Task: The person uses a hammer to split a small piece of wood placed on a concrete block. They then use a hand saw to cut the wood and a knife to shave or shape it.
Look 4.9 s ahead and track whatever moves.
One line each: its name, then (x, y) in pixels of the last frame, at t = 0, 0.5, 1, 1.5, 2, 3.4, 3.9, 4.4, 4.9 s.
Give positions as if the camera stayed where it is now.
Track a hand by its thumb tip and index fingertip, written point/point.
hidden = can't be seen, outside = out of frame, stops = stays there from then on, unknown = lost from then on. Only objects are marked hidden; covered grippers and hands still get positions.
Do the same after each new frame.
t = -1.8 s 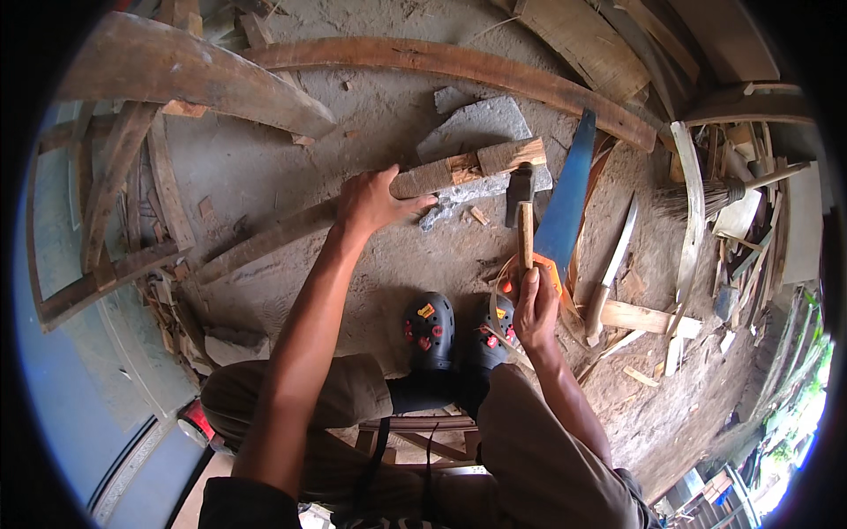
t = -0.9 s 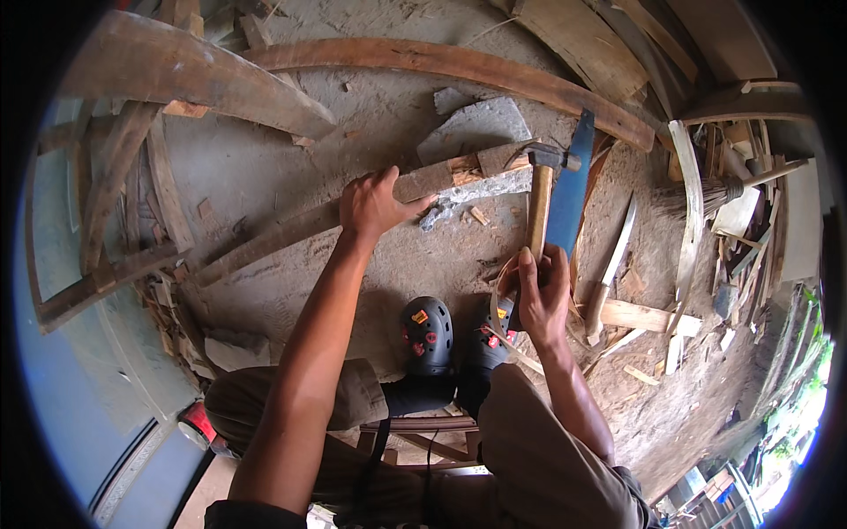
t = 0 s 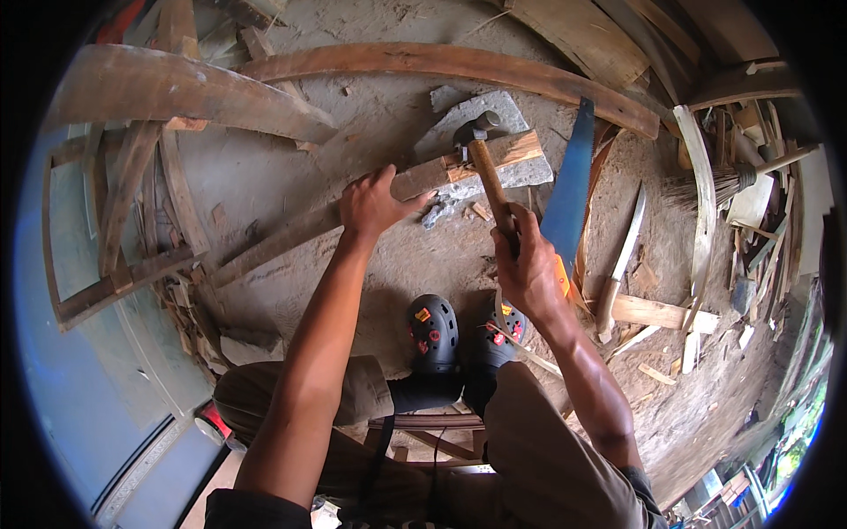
claw hammer with wooden handle: (492, 183) (490, 176) (487, 185) (487, 162) (495, 182) (500, 201) (520, 217) (517, 199) (543, 213)
left hand: (428, 197)/(391, 168) (434, 197)/(397, 169) (437, 198)/(400, 177) (436, 196)/(398, 171) (437, 198)/(399, 174) (445, 192)/(403, 162) (446, 186)/(404, 161) (443, 186)/(403, 165) (450, 187)/(409, 159)
right hand: (500, 234)/(511, 207) (508, 226)/(515, 193) (498, 237)/(514, 206) (500, 213)/(515, 182) (507, 232)/(523, 200) (500, 233)/(500, 252) (519, 240)/(504, 258) (510, 226)/(501, 251) (529, 216)/(510, 236)

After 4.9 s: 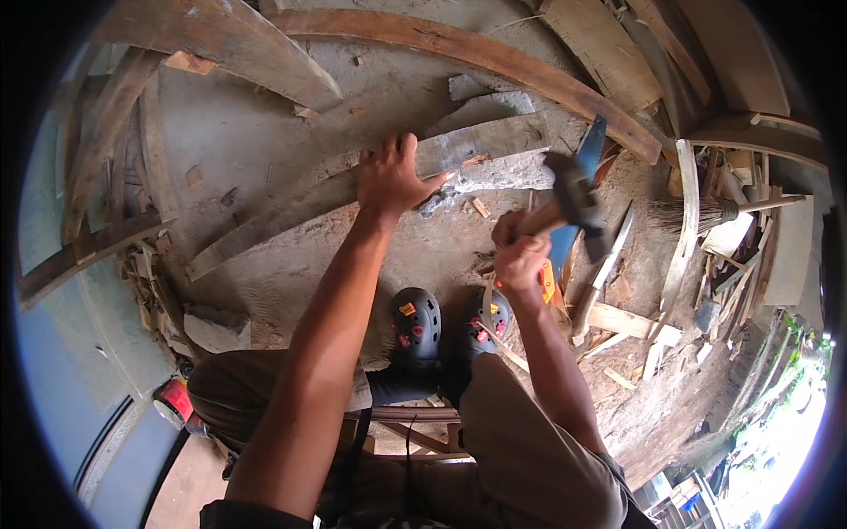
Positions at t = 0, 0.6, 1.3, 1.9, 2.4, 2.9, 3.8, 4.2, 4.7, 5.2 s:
claw hammer with wooden handle: (545, 218) (538, 245) (565, 279) (564, 278) (564, 278) (564, 278) (563, 279) (564, 272) (583, 300) (626, 307)
long notched wooden beam: (368, 176) (361, 155) (379, 127) (362, 162) (359, 177) (367, 178) (368, 172) (375, 168) (368, 175) (372, 183)
left hand: (446, 178)/(407, 143) (432, 167)/(387, 127) (406, 145)/(384, 103) (423, 155)/(391, 132) (425, 172)/(395, 141) (429, 181)/(400, 145) (423, 169)/(393, 136) (421, 166)/(393, 135) (426, 176)/(395, 142) (436, 193)/(403, 154)
right hand: (528, 219)/(504, 235) (538, 268)/(527, 278) (540, 304)/(561, 292) (509, 302)/(514, 276) (521, 291)/(540, 270) (572, 293)/(597, 288) (548, 295)/(569, 285) (554, 290)/(566, 282) (592, 300)/(580, 285) (624, 296)/(627, 293)

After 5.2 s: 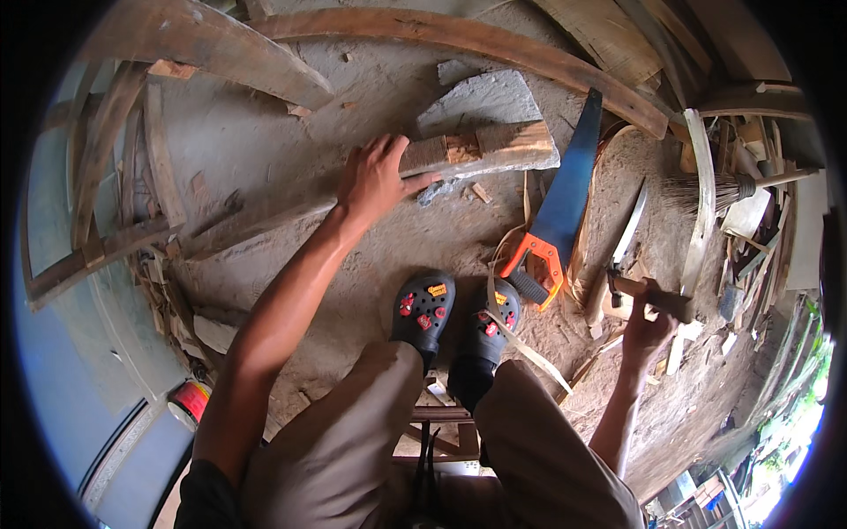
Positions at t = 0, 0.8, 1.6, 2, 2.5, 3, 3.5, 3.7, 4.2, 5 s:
claw hammer with wooden handle: (644, 294) (510, 130) (483, 121) (485, 118) (489, 116) (508, 113) (479, 130) (491, 139) (579, 230) (586, 241)
long notched wooden beam: (371, 173) (360, 185) (345, 186) (346, 186) (347, 180) (354, 174) (359, 192) (358, 193) (375, 186) (386, 186)
left hand: (436, 180)/(401, 142) (440, 182)/(403, 146) (443, 182)/(407, 143) (444, 182)/(409, 144) (444, 172)/(401, 140) (445, 164)/(397, 140) (445, 189)/(404, 154) (445, 192)/(411, 154) (459, 163)/(458, 151) (451, 182)/(451, 160)
right hand: (642, 283)/(645, 280) (510, 78)/(518, 96) (489, 63)/(492, 83) (484, 55)/(484, 81) (505, 65)/(496, 79) (504, 27)/(495, 59) (446, 59)/(468, 86) (473, 75)/(483, 103) (589, 176)/(572, 198) (594, 204)/(572, 218)

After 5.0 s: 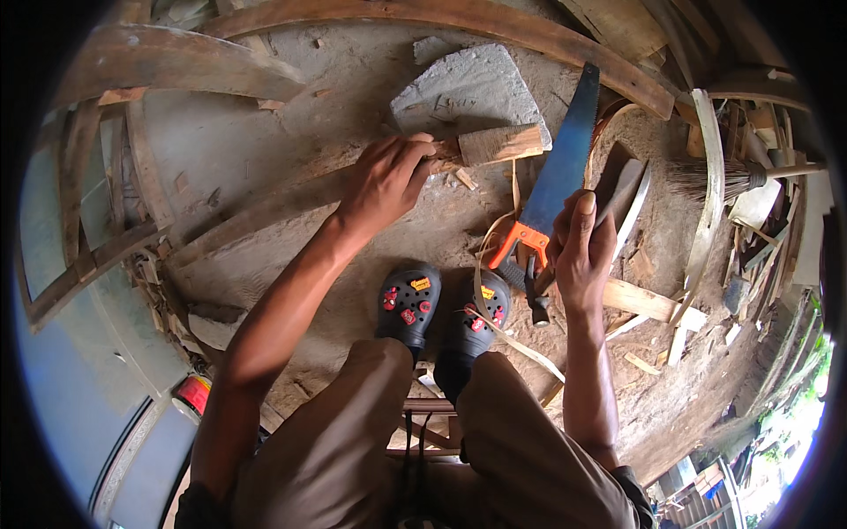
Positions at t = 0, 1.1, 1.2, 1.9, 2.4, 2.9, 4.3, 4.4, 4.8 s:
claw hammer with wooden handle: (577, 241) (475, 147) (481, 102) (476, 131) (605, 180) (536, 283) (501, 285) (513, 274) (547, 232)
long notched wooden beam: (360, 179) (337, 191) (339, 190) (337, 191) (347, 179) (340, 171) (345, 183) (351, 183) (351, 173)
left hand: (430, 170)/(429, 146) (424, 187)/(398, 148) (426, 185)/(399, 148) (422, 184)/(395, 148) (426, 179)/(392, 139) (426, 174)/(386, 138) (445, 176)/(434, 147) (432, 180)/(412, 143) (420, 154)/(387, 126)
right hand: (589, 197)/(565, 210) (474, 43)/(476, 85) (535, 15)/(515, 49) (510, 52)/(490, 77) (657, 189)/(638, 158) (544, 326)/(541, 282) (502, 335)/(499, 305) (509, 333)/(519, 291) (517, 299)/(551, 256)

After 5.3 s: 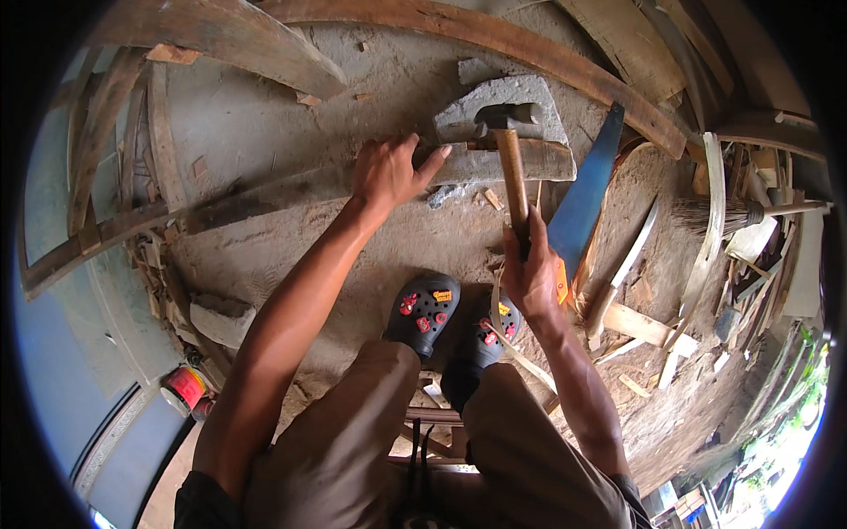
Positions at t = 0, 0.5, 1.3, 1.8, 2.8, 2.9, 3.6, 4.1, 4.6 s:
claw hammer with wooden handle: (513, 180) (525, 173) (539, 187) (502, 182) (561, 207) (574, 204) (565, 185) (564, 189) (556, 242)
long notched wooden beam: (375, 175) (374, 175) (377, 183) (384, 182) (382, 176) (389, 152) (391, 153) (391, 153) (397, 155)
left hand: (446, 154)/(411, 140) (445, 151)/(413, 145) (451, 173)/(416, 155) (452, 178)/(417, 158) (450, 191)/(413, 148) (448, 166)/(411, 126) (490, 117)/(482, 113) (520, 122)/(508, 115) (455, 162)/(440, 116)
right hand: (507, 237)/(531, 207) (510, 230)/(532, 198) (510, 241)/(534, 208) (508, 236)/(526, 204) (534, 262)/(552, 235) (536, 262)/(553, 236) (550, 233)/(556, 222) (550, 233)/(553, 227) (564, 256)/(540, 258)

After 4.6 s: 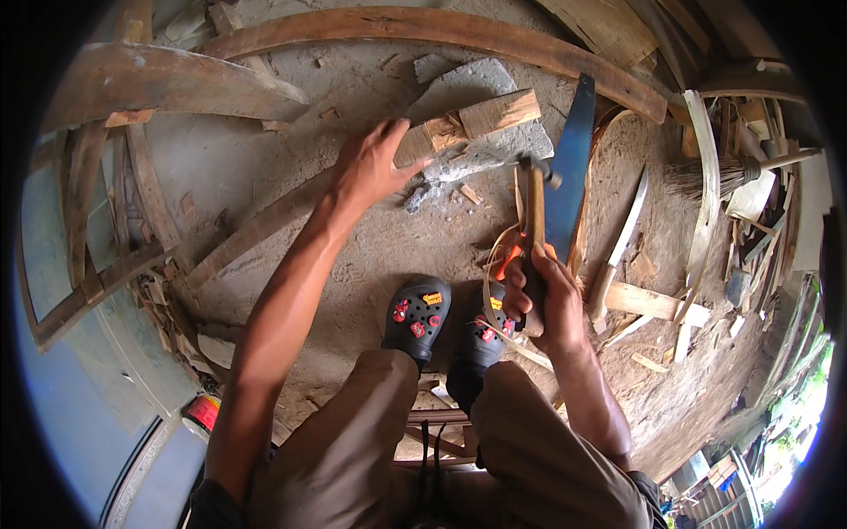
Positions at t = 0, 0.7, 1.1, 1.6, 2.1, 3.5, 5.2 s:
claw hammer with wooden handle: (535, 231) (490, 223) (496, 219) (491, 215) (475, 213) (495, 226) (481, 243)
long notched wooden beam: (364, 167) (370, 182) (369, 184) (368, 181) (367, 181) (361, 179) (368, 187)
left hand: (426, 163)/(404, 119) (415, 186)/(417, 132) (415, 188)/(418, 132) (413, 183)/(415, 130) (411, 184)/(414, 129) (391, 190)/(364, 147) (390, 198)/(367, 164)
right hand: (545, 245)/(520, 251) (516, 229)/(486, 230) (521, 216)/(501, 218) (499, 204)/(493, 221) (467, 194)/(470, 214) (490, 235)/(516, 260) (486, 250)/(505, 268)

